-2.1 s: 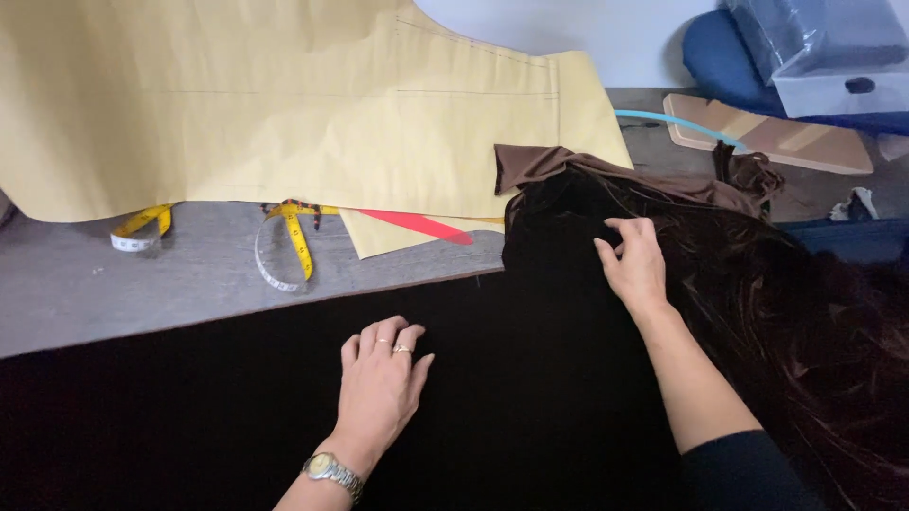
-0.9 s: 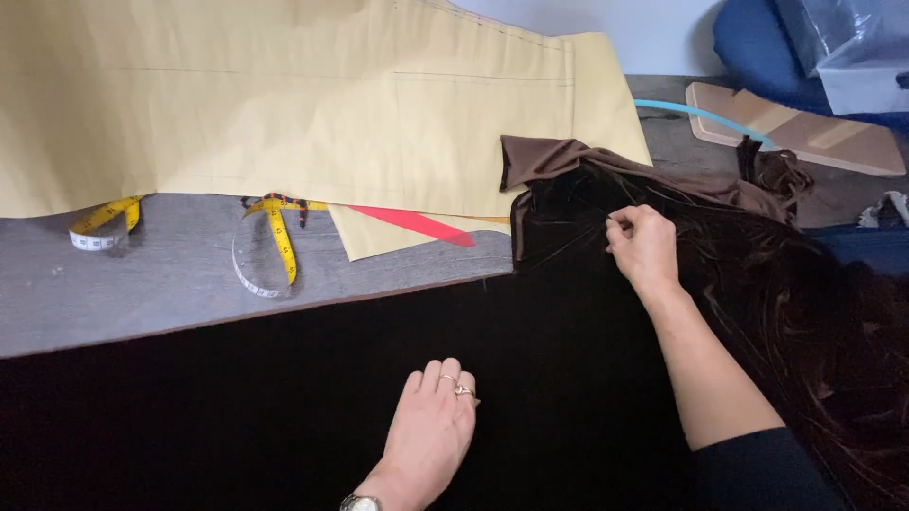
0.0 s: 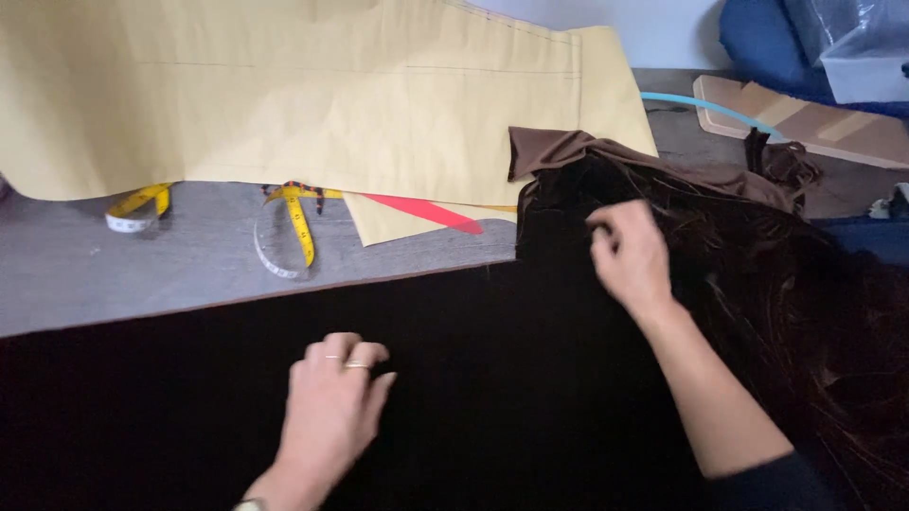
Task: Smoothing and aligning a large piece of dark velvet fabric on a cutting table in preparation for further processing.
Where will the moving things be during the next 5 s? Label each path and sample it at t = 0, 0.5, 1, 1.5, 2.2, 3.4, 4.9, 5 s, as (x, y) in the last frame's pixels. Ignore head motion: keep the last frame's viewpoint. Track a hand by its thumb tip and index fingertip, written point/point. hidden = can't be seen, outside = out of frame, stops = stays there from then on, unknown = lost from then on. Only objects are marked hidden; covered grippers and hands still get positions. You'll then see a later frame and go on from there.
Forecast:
large dark brown velvet fabric: (463, 403) (468, 407) (460, 411) (458, 409) (460, 424) (455, 479) (426, 489) (426, 473)
left hand: (394, 378)/(384, 355) (368, 340)/(374, 310) (367, 354)/(374, 324) (401, 338)/(409, 308) (367, 362)/(382, 324) (304, 499)/(324, 451) outside/(271, 493) outside/(277, 464)
right hand: (600, 235)/(592, 220) (591, 263)/(582, 245) (611, 293)/(606, 279) (570, 290)/(554, 285) (633, 328)/(624, 305) outside (622, 487)/(625, 431) (572, 487)/(572, 428)

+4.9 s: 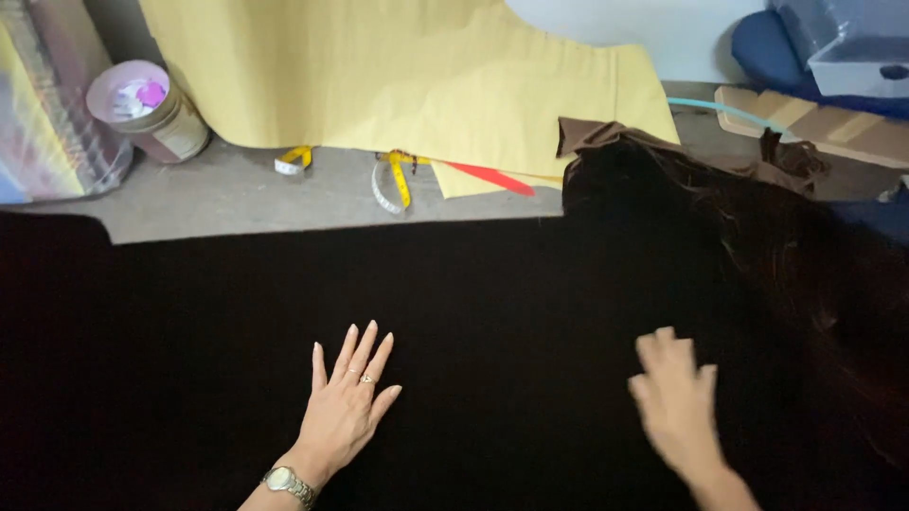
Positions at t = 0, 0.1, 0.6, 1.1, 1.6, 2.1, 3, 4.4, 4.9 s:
large dark brown velvet fabric: (490, 362) (490, 352) (495, 314) (492, 309) (481, 313) (468, 309) (428, 338) (314, 445) (357, 438)
left hand: (398, 390)/(389, 337) (401, 374)/(393, 320) (469, 304)/(476, 261) (462, 284)/(464, 243) (366, 280)/(357, 260) (352, 285)/(347, 265) (216, 328)/(198, 293) outside outside
right hand: (642, 383)/(646, 341) (602, 382)/(603, 339) (536, 308)/(527, 269) (557, 268)/(552, 233) (480, 298)/(468, 264) (479, 289)/(470, 249) (481, 313)/(468, 271) unknown

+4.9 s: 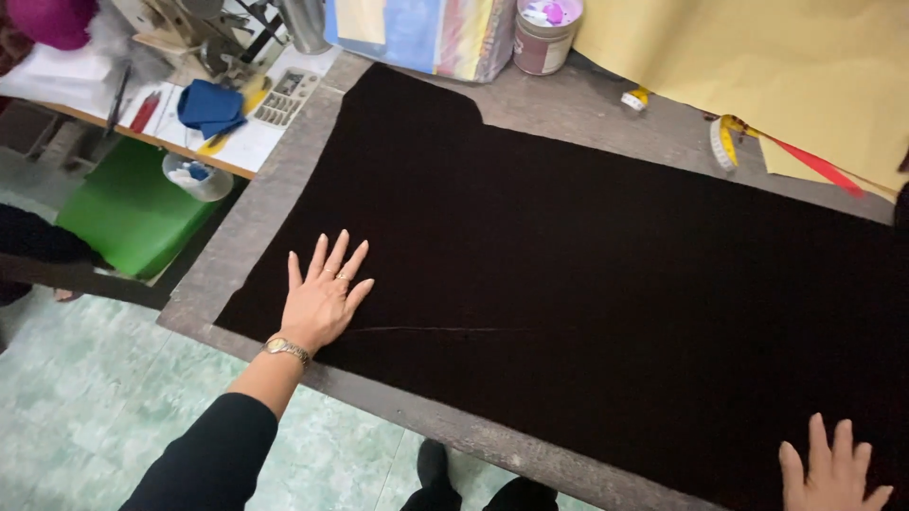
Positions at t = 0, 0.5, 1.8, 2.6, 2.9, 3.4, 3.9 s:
large dark brown velvet fabric: (696, 341) (693, 337) (663, 344) (657, 318) (658, 320) (664, 312) (710, 323)
left hand: (369, 285)/(366, 244) (478, 398)/(480, 378) (417, 426)/(425, 407) (359, 320)/(349, 268) (346, 302)/(334, 256) (356, 289)/(347, 250) (569, 403)/(580, 349)
right hand: (786, 443)/(818, 418) (619, 422)/(623, 390) (499, 449)/(498, 432) (741, 460)/(771, 428) (746, 450)/(778, 420) (673, 429)/(702, 392) (651, 423)/(671, 379)

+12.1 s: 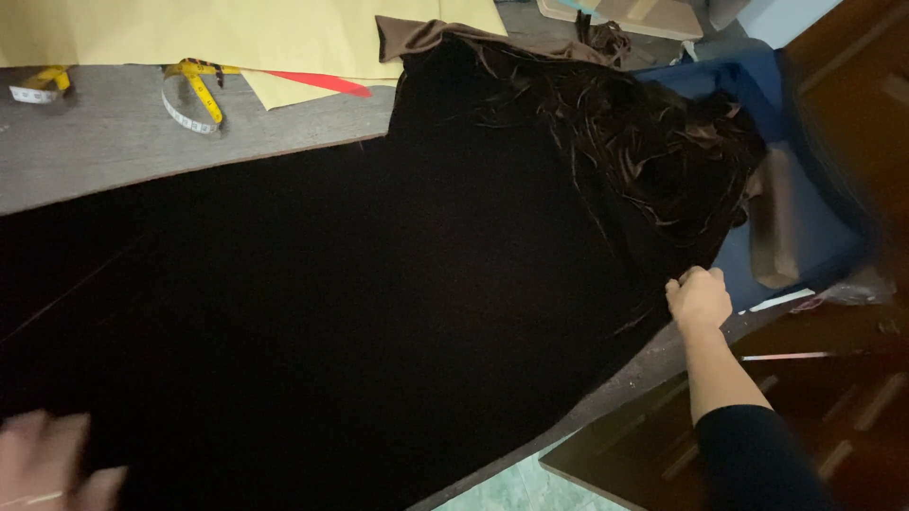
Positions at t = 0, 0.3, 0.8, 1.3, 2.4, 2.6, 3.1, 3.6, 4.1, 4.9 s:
large dark brown velvet fabric: (376, 298) (371, 299) (366, 297) (364, 297) (370, 300) (375, 305) (381, 318) (372, 302) stops
left hand: (118, 476)/(79, 417) (301, 469)/(282, 405) (300, 470)/(285, 406) (299, 470)/(284, 406) (303, 467)/(287, 404) (303, 468)/(285, 403) (347, 451)/(355, 432) (371, 396)/(365, 357) (205, 274)/(182, 241) (375, 176)/(364, 168)
right hand: (672, 280)/(680, 286) (684, 295)/(684, 300) (678, 286)/(679, 293) (690, 289)/(690, 290) (716, 325)/(722, 340) (719, 333)/(722, 347) (700, 307)/(724, 324) (570, 236)/(567, 225) (447, 181)/(444, 167) (487, 95)/(492, 99)

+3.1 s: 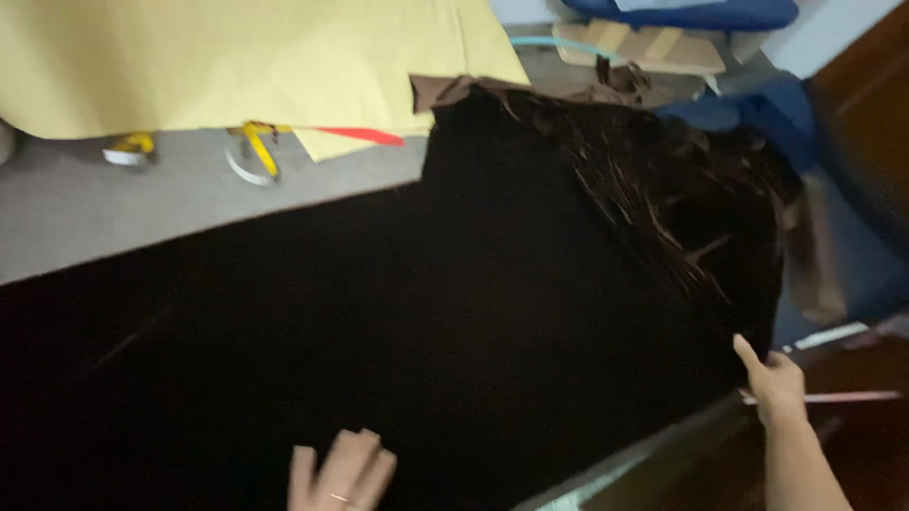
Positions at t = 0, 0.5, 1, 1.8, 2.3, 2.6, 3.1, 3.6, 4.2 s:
left hand: (380, 477)/(388, 458) (403, 424)/(397, 385) (256, 307)/(238, 277) (407, 215)/(397, 208) (409, 204)/(407, 210) (417, 198)/(408, 203) (401, 202)/(389, 206) (392, 198)/(382, 200) (391, 194)/(380, 192)
right hand: (737, 339)/(766, 357) (595, 267)/(592, 257) (474, 217)/(471, 205) (511, 136)/(516, 140) (517, 123)/(524, 126) (519, 117)/(524, 118) (520, 117)/(525, 118) (522, 118)/(528, 117) (516, 113)/(520, 109)

